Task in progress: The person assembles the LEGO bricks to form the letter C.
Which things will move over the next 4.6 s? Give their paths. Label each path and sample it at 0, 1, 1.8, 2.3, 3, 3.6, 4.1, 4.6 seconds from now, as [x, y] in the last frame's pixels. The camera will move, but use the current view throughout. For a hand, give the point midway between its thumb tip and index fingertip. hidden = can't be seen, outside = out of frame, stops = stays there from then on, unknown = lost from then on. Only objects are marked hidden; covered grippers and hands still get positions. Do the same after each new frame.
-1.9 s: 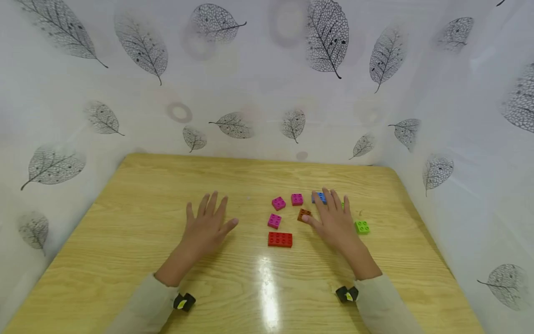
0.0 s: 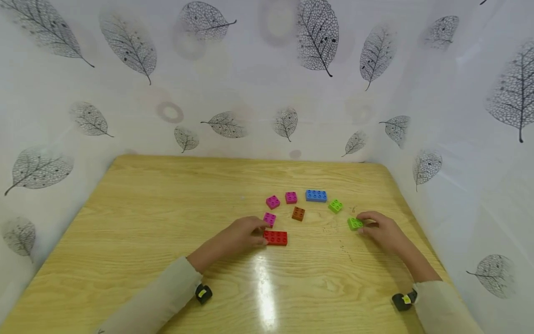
long red LEGO brick: [275, 238] [276, 238] [285, 238] [291, 239] stops
small lime green LEGO brick: [355, 223] [352, 224] [322, 232] [312, 236] [309, 236] stops
left hand: [269, 236] [269, 237] [277, 238] [284, 239] stops
right hand: [357, 224] [354, 227] [323, 234] [313, 237] [309, 240] [309, 241] stops

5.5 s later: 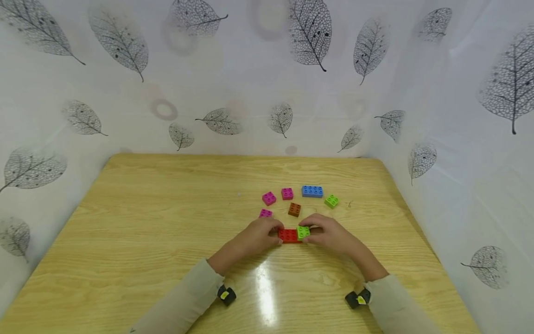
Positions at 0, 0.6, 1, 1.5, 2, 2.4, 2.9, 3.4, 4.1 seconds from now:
small pink LEGO brick: [265, 214] [265, 214] [265, 216] [265, 216] [266, 219] [272, 227] [277, 231] stops
left hand: [283, 237] [272, 221] [265, 214] [266, 217] [269, 222] [275, 228] [281, 232] [283, 233] [277, 222]

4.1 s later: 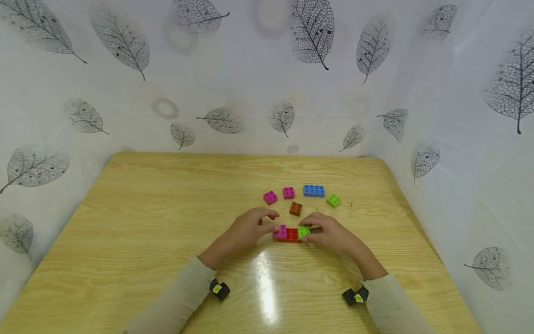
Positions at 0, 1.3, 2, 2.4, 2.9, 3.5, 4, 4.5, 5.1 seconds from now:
small pink LEGO brick: [270, 198] [271, 196] [271, 197] [271, 197] [273, 203] [276, 218] [279, 225] stops
left hand: [279, 222] [273, 197] [273, 197] [273, 198] [275, 204] [278, 220] [282, 227] stops

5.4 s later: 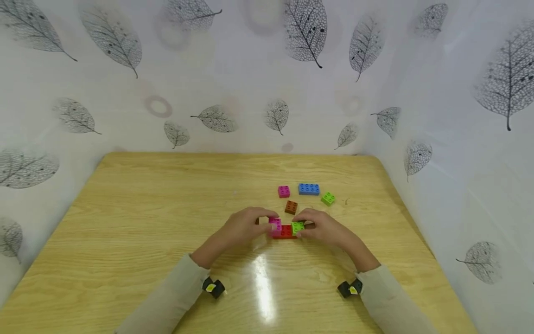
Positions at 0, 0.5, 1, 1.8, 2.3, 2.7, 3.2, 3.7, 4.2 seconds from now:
small pink LEGO brick: [284, 191] [284, 191] [283, 191] [284, 191] [282, 191] [280, 194] [277, 208] [273, 216] [275, 221]
left hand: [277, 222] [276, 198] [283, 191] [285, 190] [284, 191] [282, 194] [278, 208] [274, 218] [277, 221]

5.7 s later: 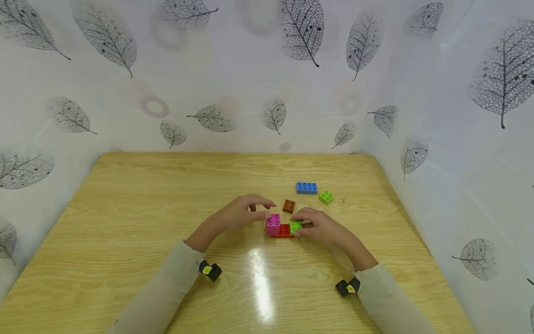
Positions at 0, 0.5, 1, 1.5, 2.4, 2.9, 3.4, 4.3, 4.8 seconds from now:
small brown LEGO brick: [289, 206] [289, 206] [289, 206] [289, 207] [282, 200] [275, 198] [270, 203] [272, 216] [273, 216]
left hand: [272, 211] [279, 203] [289, 204] [290, 206] [283, 200] [276, 197] [270, 202] [274, 217] [275, 217]

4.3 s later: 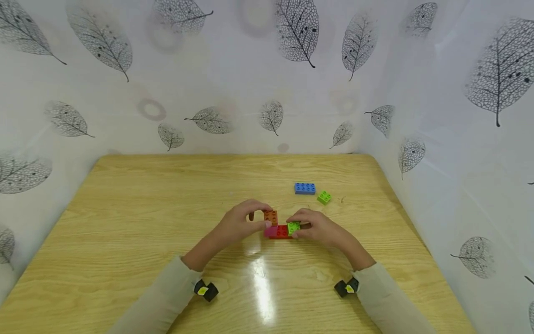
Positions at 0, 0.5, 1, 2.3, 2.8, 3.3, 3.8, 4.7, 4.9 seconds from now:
right hand: [289, 229] [288, 229] [288, 230] [272, 220] [273, 220] [273, 220] [281, 213] [308, 189] [307, 188]

